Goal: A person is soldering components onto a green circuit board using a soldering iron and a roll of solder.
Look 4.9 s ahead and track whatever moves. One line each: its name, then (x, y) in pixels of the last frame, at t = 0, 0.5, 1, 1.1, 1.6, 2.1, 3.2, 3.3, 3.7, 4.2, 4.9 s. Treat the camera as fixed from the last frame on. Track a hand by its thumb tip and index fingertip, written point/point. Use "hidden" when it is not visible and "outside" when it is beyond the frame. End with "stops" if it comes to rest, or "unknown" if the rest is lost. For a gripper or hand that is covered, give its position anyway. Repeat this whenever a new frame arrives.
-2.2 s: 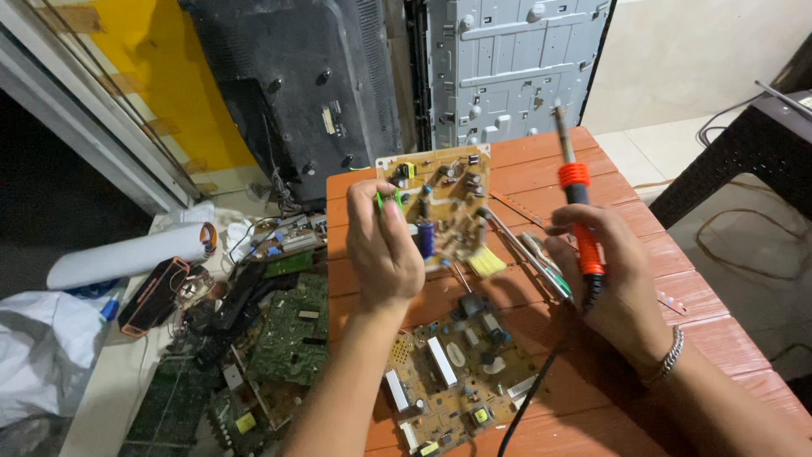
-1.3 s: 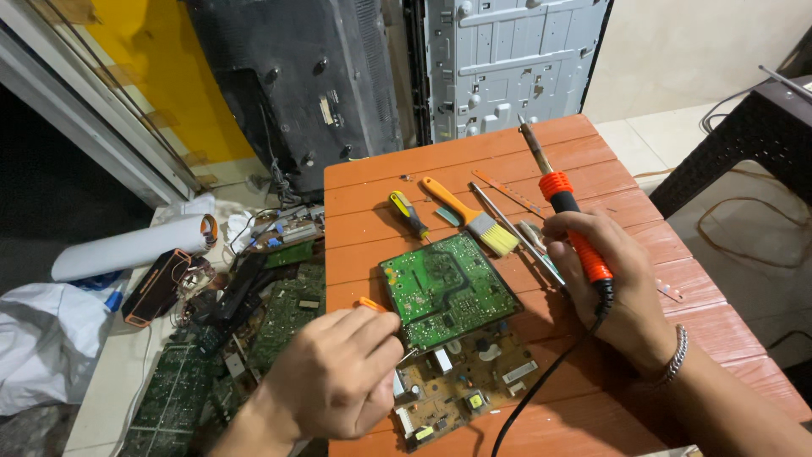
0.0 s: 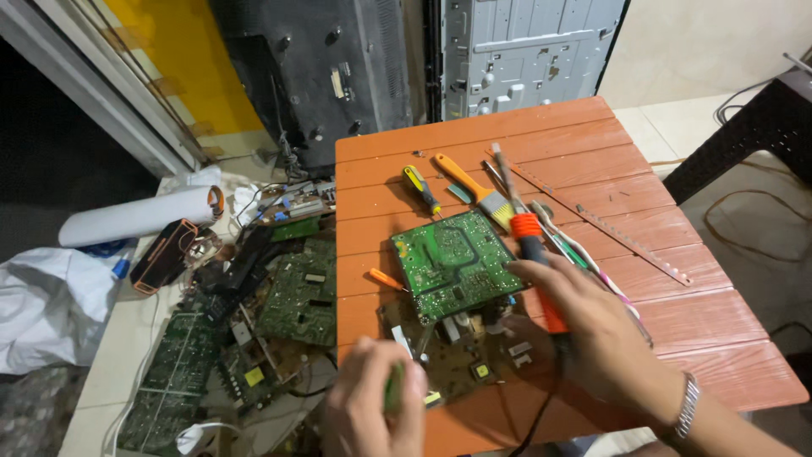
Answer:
orange and black soldering iron: (530, 241) (539, 227) (647, 281) (639, 295) (546, 308) (583, 315) (611, 329) (602, 330) (665, 385) (671, 436) (657, 431)
green circuit board with tan component side: (457, 265) (471, 239) (555, 277) (546, 290) (498, 300) (510, 286) stops
green solder spool: (395, 387) (487, 448) (435, 350) (439, 359) (413, 343) (520, 369) (537, 389) (534, 388) (505, 336) (513, 343) (525, 352)
brown circuit board with heatsinks: (457, 349) (455, 335) (422, 271) (422, 273) (391, 285) stops
left hand: (411, 367)/(408, 372) (496, 428)/(479, 425) (455, 356)/(430, 347) (460, 359)/(435, 350) (425, 322)/(430, 330) (553, 354)/(539, 355) (563, 371)/(550, 371) (554, 376)/(550, 376) (531, 324)/(512, 328) (540, 317)/(524, 319) (543, 325)/(528, 333)
right hand: (514, 324)/(512, 267) (538, 276)/(524, 262) (626, 334)/(631, 321) (619, 373)/(615, 340) (540, 375)/(530, 335) (571, 361)/(571, 354) (594, 368)/(597, 356) (585, 366)/(593, 356) (691, 435)/(680, 393) outside/(704, 453) outside/(690, 445)

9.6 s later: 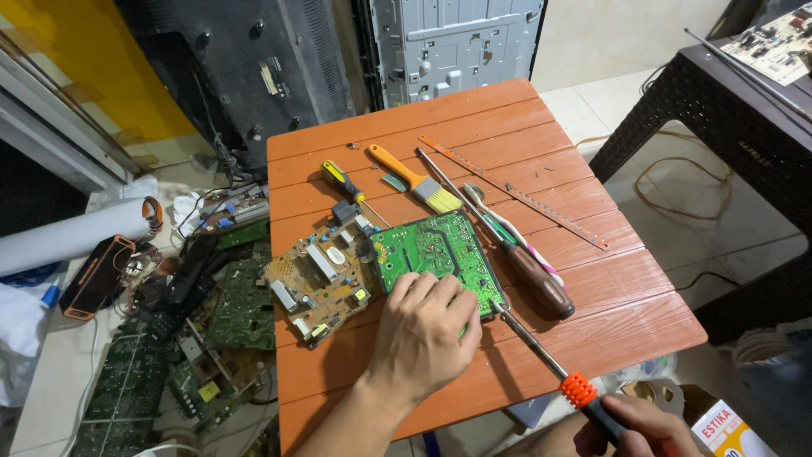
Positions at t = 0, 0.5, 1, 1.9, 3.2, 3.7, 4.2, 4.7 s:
orange and black soldering iron: (579, 390) (572, 393) (568, 394) hidden hidden (597, 374) (602, 371) (595, 379)
left hand: (475, 305)/(464, 312) (476, 305)/(463, 313) (475, 302)/(465, 306) (470, 307)/(460, 308) (470, 306)/(460, 307) (463, 303)/(453, 304) (455, 295)/(446, 296) (436, 278)/(431, 277)

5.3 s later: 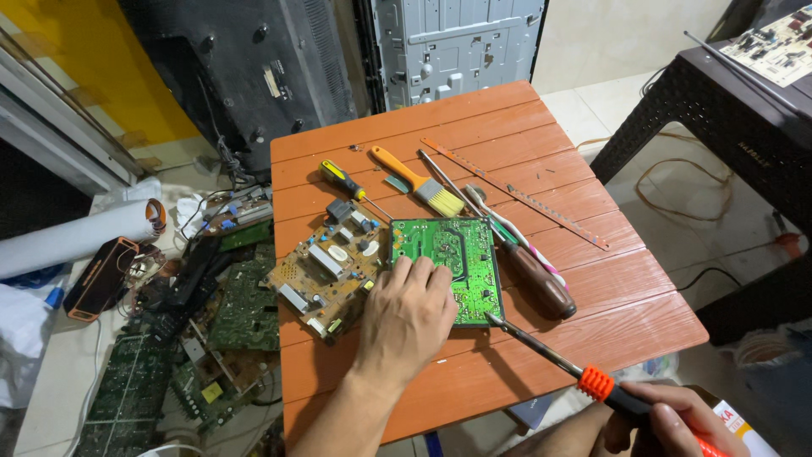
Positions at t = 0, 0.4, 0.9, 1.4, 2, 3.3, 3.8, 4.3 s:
orange and black soldering iron: (598, 385) (590, 395) (584, 402) (584, 402) (585, 402) (580, 408) stops
left hand: (447, 286)/(440, 285) (449, 286)/(443, 288) (463, 310)/(453, 315) (468, 310)/(460, 315) stops
right hand: (656, 414)/(623, 389) (643, 425)/(623, 402) (634, 439)/(615, 410) (633, 439)/(614, 409) (635, 439)/(613, 408) (628, 455)/(604, 415) (591, 434)/(586, 435) (596, 402)/(577, 389)

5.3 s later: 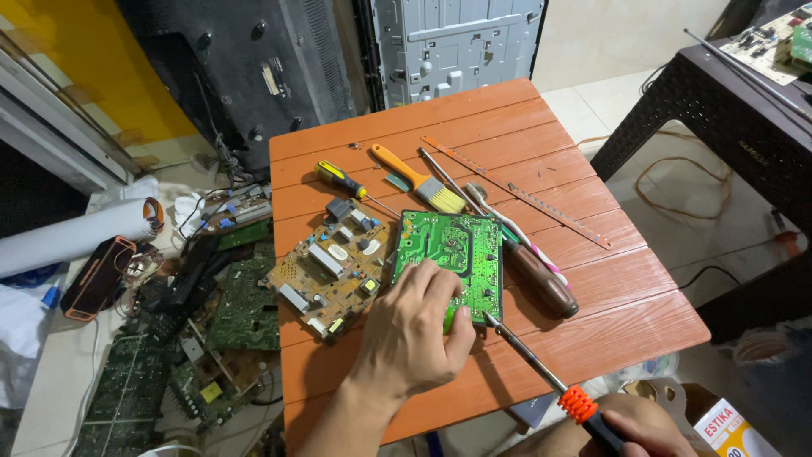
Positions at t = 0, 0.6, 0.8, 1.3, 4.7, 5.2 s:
left hand: (463, 307)/(454, 300) (462, 306)/(449, 304) (463, 311)/(457, 307) (471, 312)/(462, 318) (474, 299)/(465, 297) (467, 304)/(453, 299)

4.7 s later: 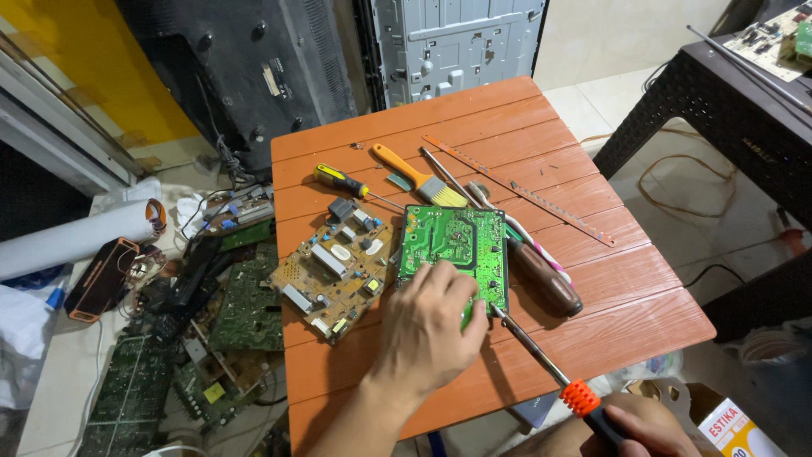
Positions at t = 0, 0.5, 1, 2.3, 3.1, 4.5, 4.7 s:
orange and black soldering iron: (581, 399) (582, 400) (582, 401) (580, 388) (582, 378) stops
green solder spool: (466, 315) (461, 313) (460, 314) (461, 315) (459, 316) (442, 315) (441, 314)
left hand: (479, 298)/(469, 296) (472, 303)/(457, 298) (470, 305)/(455, 298) (478, 306)/(459, 296) (473, 306)/(462, 295) (460, 299)/(438, 263) (459, 299)/(438, 268)

